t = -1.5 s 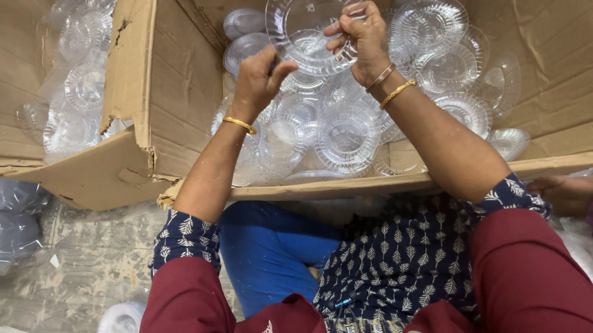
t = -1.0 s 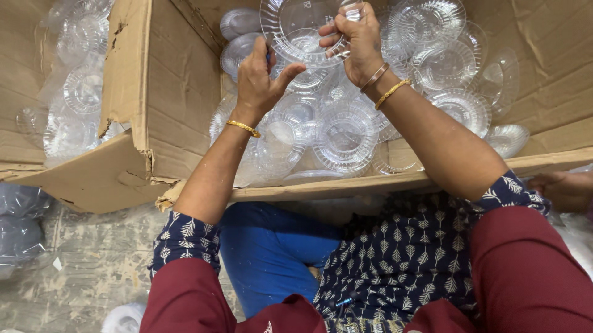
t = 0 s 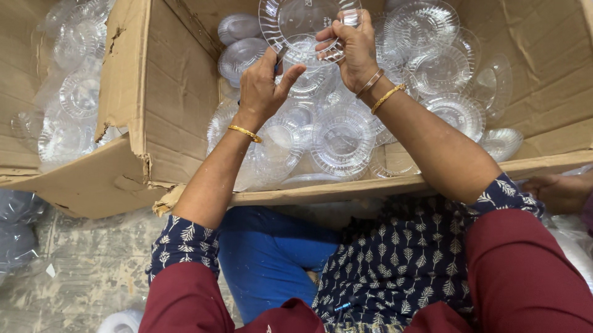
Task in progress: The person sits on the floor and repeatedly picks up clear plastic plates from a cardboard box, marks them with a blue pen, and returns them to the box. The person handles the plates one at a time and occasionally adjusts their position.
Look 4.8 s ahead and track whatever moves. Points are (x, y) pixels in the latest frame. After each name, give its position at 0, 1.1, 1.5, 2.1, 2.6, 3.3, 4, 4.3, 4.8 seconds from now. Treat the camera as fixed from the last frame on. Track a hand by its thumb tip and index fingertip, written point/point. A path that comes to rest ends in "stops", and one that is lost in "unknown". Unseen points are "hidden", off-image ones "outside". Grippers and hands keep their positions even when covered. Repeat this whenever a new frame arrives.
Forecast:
clear plastic plate: (308, 17) (302, 16) (290, 15) (308, 38) (312, 42) (313, 37) (304, 25) (298, 21) (294, 21)
blue-handled knife: (278, 59) (275, 64) (250, 53) (258, 59) (263, 59) (266, 61) (269, 62) (261, 59) (249, 55)
left hand: (305, 68)/(282, 65) (299, 64)/(281, 61) (263, 49)/(261, 53) (294, 73)/(262, 60) (302, 89)/(265, 59) (294, 72)/(276, 71) (300, 70)/(272, 59) (283, 56)/(274, 55) (264, 41)/(257, 45)
right hand: (338, 21)/(342, 13) (327, 27)/(335, 18) (322, 22)/(327, 16) outside/(339, 15) (346, 4)/(342, 12) (346, 8)/(343, 15) (344, 7)/(342, 5) (336, 17)/(338, 4) (335, 15)/(333, 10)

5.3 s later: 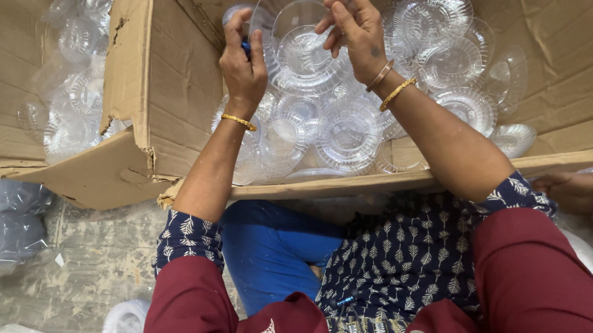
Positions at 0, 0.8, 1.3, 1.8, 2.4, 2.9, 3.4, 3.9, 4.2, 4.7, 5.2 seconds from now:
clear plastic plate: (304, 35) (322, 22) (335, 10) (319, 19) (315, 23) (476, 99) outside outside outside hidden hidden
blue-handled knife: (246, 45) (265, 58) (287, 73) (272, 76) (258, 64) (231, 80) (234, 90) (231, 98) (228, 99) (222, 85) (260, 74)
clear plastic plate: (347, 139) (347, 139) (347, 139) (347, 139) (347, 139) (347, 139) (347, 139) (347, 139) (347, 139) (347, 139) (375, 141)
left hand: (257, 29)/(248, 14) (289, 48)/(271, 17) (310, 67)/(299, 32) (311, 82)/(310, 53) (286, 58)/(274, 33) (272, 80)/(272, 60) (282, 90)/(272, 88) (278, 95)/(270, 90) (269, 92)/(263, 86) (260, 79)/(254, 72) (300, 72)/(291, 62)
right hand: (339, 4)/(327, 5) outside outside outside outside/(354, 1) (514, 50)/(495, 52) outside outside (462, 131)/(473, 115) (350, 108)/(343, 70) (357, 86)/(354, 84)

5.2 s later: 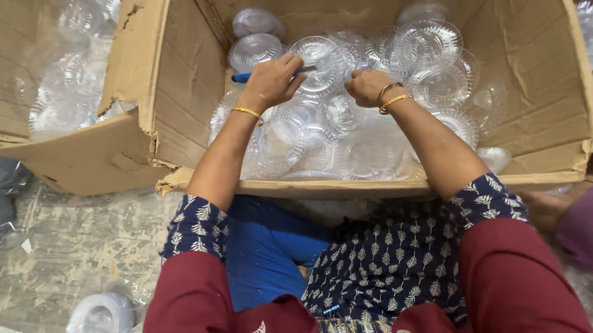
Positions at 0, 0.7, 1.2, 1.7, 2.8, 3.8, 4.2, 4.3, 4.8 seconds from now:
blue-handled knife: (269, 74) (279, 65) stops
clear plastic plate: (369, 150) (382, 158) stops
left hand: (307, 77)/(299, 67) (315, 62)/(306, 55) (314, 68)/(306, 62) stops
right hand: (356, 98)/(353, 96) (358, 149)/(345, 138) (375, 142)/(374, 141) (365, 139)/(361, 138) (356, 139)/(362, 134) (355, 138)/(361, 134) (357, 150)/(344, 133) (357, 152)/(348, 138) (366, 142)/(366, 140)

